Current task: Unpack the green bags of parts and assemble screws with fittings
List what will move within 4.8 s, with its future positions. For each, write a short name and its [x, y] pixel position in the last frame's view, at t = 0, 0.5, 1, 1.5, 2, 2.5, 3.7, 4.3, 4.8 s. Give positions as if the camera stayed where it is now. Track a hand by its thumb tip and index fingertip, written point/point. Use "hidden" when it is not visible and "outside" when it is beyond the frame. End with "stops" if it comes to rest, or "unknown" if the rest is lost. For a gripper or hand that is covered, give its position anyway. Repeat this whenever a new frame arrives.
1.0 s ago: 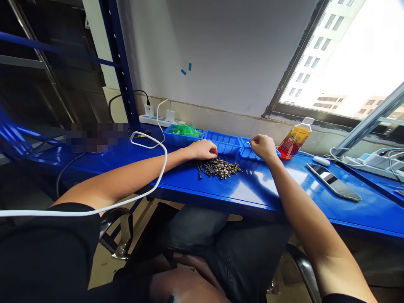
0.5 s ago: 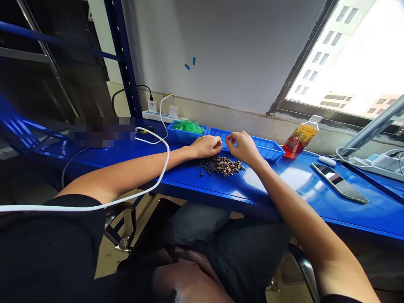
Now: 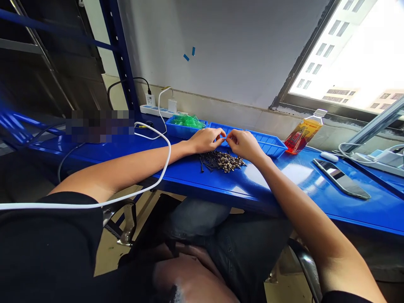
small metal fitting: hidden hidden hidden hidden hidden hidden [240, 135] [226, 140] [225, 141]
right hand: [227, 139]/[226, 142] [229, 140]/[226, 139] [228, 137]/[227, 141] [230, 137]/[228, 143] [231, 139]/[227, 140] [230, 136]/[229, 140] [242, 135]/[238, 135] [227, 143]/[225, 141] [222, 146]/[227, 148]

